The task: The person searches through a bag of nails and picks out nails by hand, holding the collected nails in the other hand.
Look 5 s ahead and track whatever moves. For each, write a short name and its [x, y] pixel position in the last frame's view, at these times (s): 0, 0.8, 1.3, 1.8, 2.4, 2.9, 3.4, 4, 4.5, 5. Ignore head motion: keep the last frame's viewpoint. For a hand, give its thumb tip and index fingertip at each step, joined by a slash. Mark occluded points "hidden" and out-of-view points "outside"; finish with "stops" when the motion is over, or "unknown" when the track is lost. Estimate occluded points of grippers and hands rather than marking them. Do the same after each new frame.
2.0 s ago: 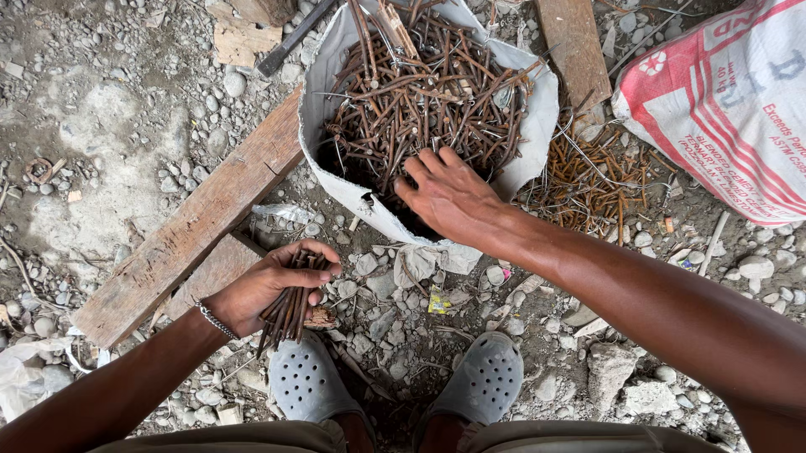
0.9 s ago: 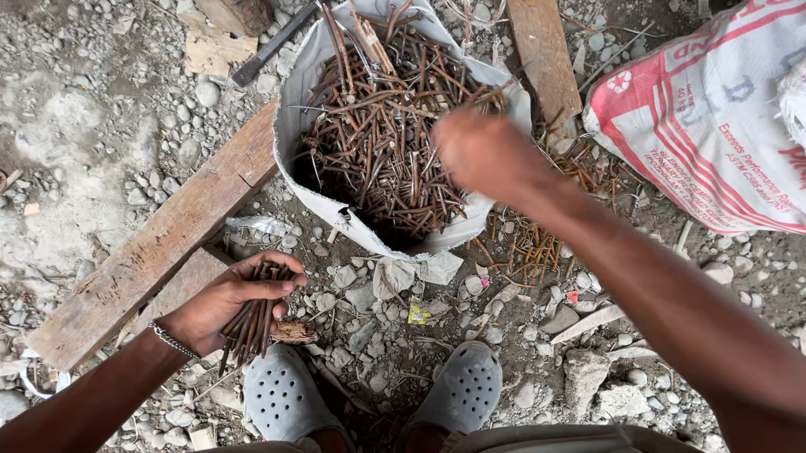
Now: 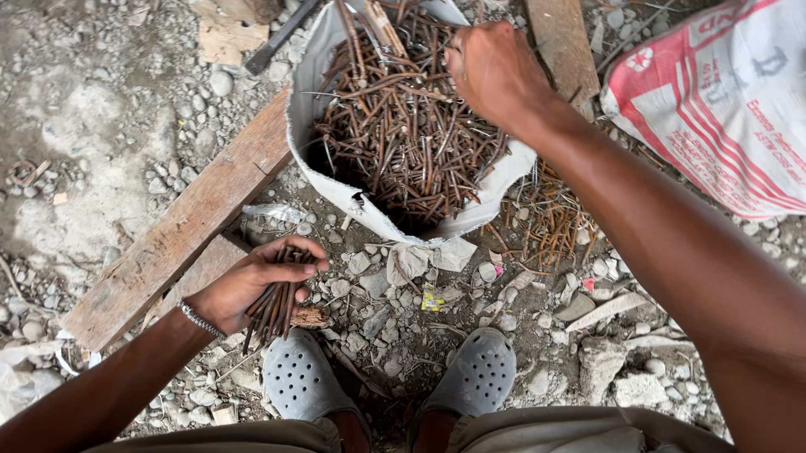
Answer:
right hand: [448, 38]/[453, 49] [491, 22]/[485, 33] [480, 81]/[469, 79] [451, 174]/[424, 169] [474, 130]/[465, 126] [457, 129]/[458, 120] [451, 179]/[437, 154] [445, 160]/[453, 141] [472, 140]/[478, 125] [484, 116]/[487, 105]

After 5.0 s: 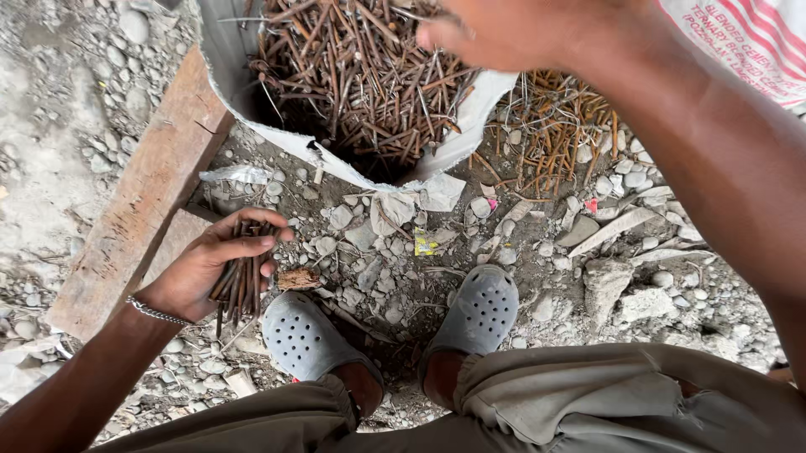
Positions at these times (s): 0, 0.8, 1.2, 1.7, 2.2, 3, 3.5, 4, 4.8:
bundle of rusty nails: [242, 271] [245, 276] [248, 273] [245, 275] [241, 277] [252, 264] [262, 257] [249, 259] [248, 270]
long rusty nail: hidden hidden hidden [391, 81] outside [330, 141] hidden hidden hidden
left hand: [267, 242]/[281, 225] [267, 246]/[282, 230] [269, 242]/[285, 230] [265, 213]/[294, 221] [258, 225]/[287, 228] [250, 210]/[286, 200] [256, 197]/[299, 188] [269, 218]/[281, 211] [280, 244]/[292, 220]
right hand: [437, 31]/[441, 17] [393, 157]/[367, 126] [379, 149]/[380, 123] [386, 107]/[389, 93] outside [333, 74]/[317, 81] [315, 77]/[290, 64] [387, 118]/[369, 95] [377, 143]/[378, 131]

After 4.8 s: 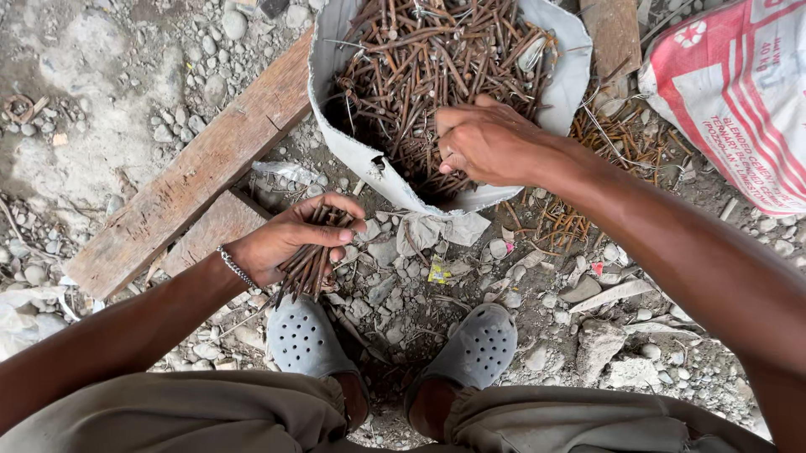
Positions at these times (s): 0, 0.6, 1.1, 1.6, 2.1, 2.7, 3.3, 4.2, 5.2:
long rusty nail: [447, 152] [379, 197] hidden hidden hidden hidden hidden hidden hidden
left hand: [347, 236]/[360, 218] [337, 204]/[360, 219] [335, 204]/[360, 227] [339, 216]/[360, 232] stops
right hand: [450, 169]/[452, 159] [396, 158]/[390, 160] [465, 109]/[462, 91] [474, 142]/[465, 135] [495, 158]/[468, 156] [497, 102]/[500, 91] [513, 100]/[510, 90] [480, 152]/[473, 137] [450, 87]/[443, 80]

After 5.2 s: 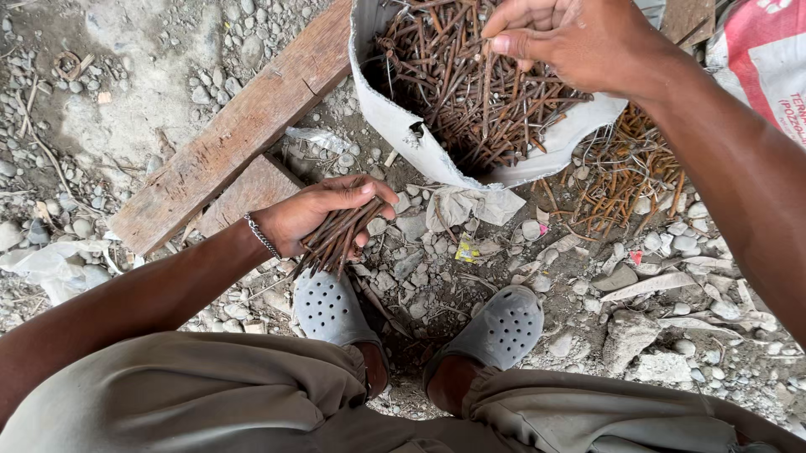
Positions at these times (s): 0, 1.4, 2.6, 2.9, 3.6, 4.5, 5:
left hand: [367, 185]/[391, 202] [345, 164]/[377, 189] stops
right hand: [492, 43]/[484, 35] [509, 148]/[485, 134] [529, 54]/[526, 43] [490, 175]/[460, 144] [480, 148]/[474, 144] [498, 123]/[501, 121] unknown

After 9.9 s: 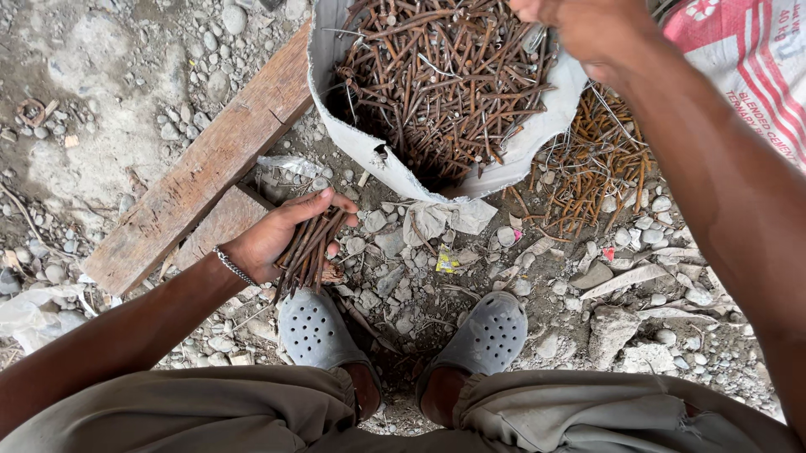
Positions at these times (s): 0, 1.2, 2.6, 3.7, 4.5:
rusty nail: hidden [493, 54] hidden [527, 4] outside
right hand: [531, 18]/[527, 11] [511, 38]/[516, 25] unknown

